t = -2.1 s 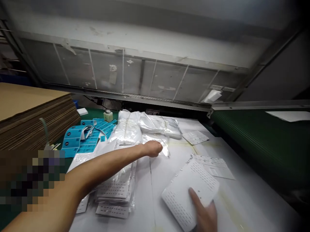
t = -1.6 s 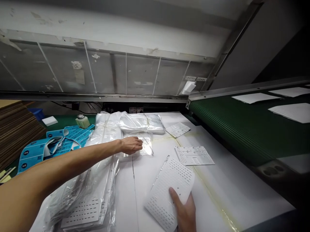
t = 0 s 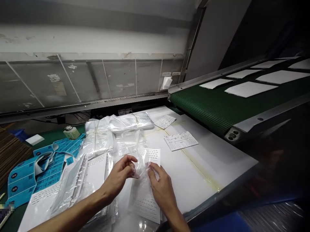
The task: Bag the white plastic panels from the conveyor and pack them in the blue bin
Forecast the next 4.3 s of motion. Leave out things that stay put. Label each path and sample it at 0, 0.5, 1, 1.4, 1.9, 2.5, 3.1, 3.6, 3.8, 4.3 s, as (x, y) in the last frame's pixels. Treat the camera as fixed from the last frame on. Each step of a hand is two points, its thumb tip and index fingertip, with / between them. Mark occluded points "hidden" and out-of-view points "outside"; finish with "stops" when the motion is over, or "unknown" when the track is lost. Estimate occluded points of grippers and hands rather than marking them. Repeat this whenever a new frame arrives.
stack of white slotted panels: (147, 187) (161, 188) (161, 212) (164, 210) (165, 183) (163, 185) (164, 186) (165, 191) (165, 189) (162, 190)
clear plastic bag: (138, 177) (152, 171) (151, 161) (155, 150) (162, 136) (159, 148) (162, 150) (161, 154) (162, 153) (158, 162)
left hand: (134, 168)/(136, 162) (143, 152)/(144, 153) (147, 151)/(150, 142) (142, 154)/(144, 143) (142, 157)/(146, 144) (146, 165)/(143, 169) (155, 166)/(154, 150) (154, 170)/(154, 151) (154, 172)/(155, 153) (153, 182)/(156, 173)
right hand: (152, 167)/(147, 163) (166, 173)/(160, 165) (166, 194)/(158, 177) (166, 184)/(174, 164) (167, 174)/(169, 159) (167, 175)/(171, 164) (174, 171)/(180, 155) (183, 163)/(180, 161) (187, 166)/(182, 165) (173, 185)/(175, 161)

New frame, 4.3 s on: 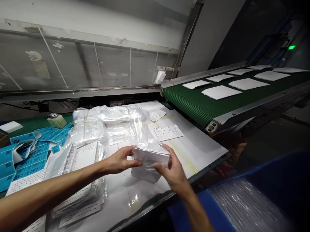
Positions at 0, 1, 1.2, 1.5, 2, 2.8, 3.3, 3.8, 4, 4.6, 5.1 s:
stack of white slotted panels: (150, 163) (156, 160) (159, 162) (160, 158) (147, 170) (130, 158) hidden hidden hidden (123, 174) (123, 174)
clear plastic bag: (148, 148) (156, 153) (159, 154) (159, 154) (147, 170) (130, 156) hidden hidden hidden (123, 174) (123, 174)
white plastic panel: (196, 84) (196, 84) (196, 84) (196, 84) (196, 84) (196, 84) (196, 84) (195, 79) (188, 78) (145, 162) (159, 167)
white plastic panel: (221, 92) (221, 92) (221, 92) (221, 92) (221, 92) (221, 92) (221, 92) (216, 103) (226, 101) (149, 160) (158, 166)
left hand: (142, 164)/(145, 157) (144, 168)/(143, 156) (142, 177)/(139, 158) (142, 181)/(138, 162) (137, 173)/(140, 167) unknown
right hand: (159, 166)/(163, 147) (151, 175)/(156, 161) (153, 170)/(161, 156) (144, 181)/(149, 170) (148, 193)/(161, 171) (138, 167)/(140, 157) (205, 95)/(208, 93) (208, 89)/(212, 88) (228, 84)/(232, 85) (168, 175)/(156, 164) (172, 173)/(168, 153)

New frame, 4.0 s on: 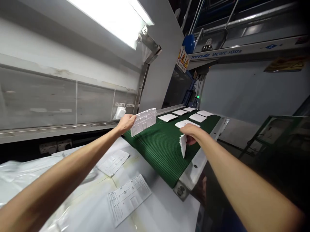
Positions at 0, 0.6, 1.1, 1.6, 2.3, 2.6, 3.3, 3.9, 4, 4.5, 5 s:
white plastic panel: (144, 121) hidden hidden outside outside outside outside outside outside outside outside
white plastic panel: (183, 145) hidden outside outside outside outside outside outside outside outside outside

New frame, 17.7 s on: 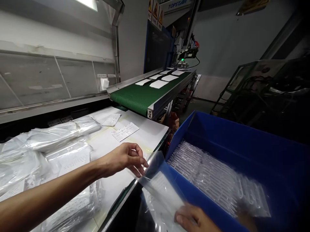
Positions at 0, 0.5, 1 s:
clear plastic bag: (159, 190) (154, 174) (142, 142)
left hand: (146, 162)/(144, 159) (139, 158)/(139, 162) (140, 159)/(134, 159)

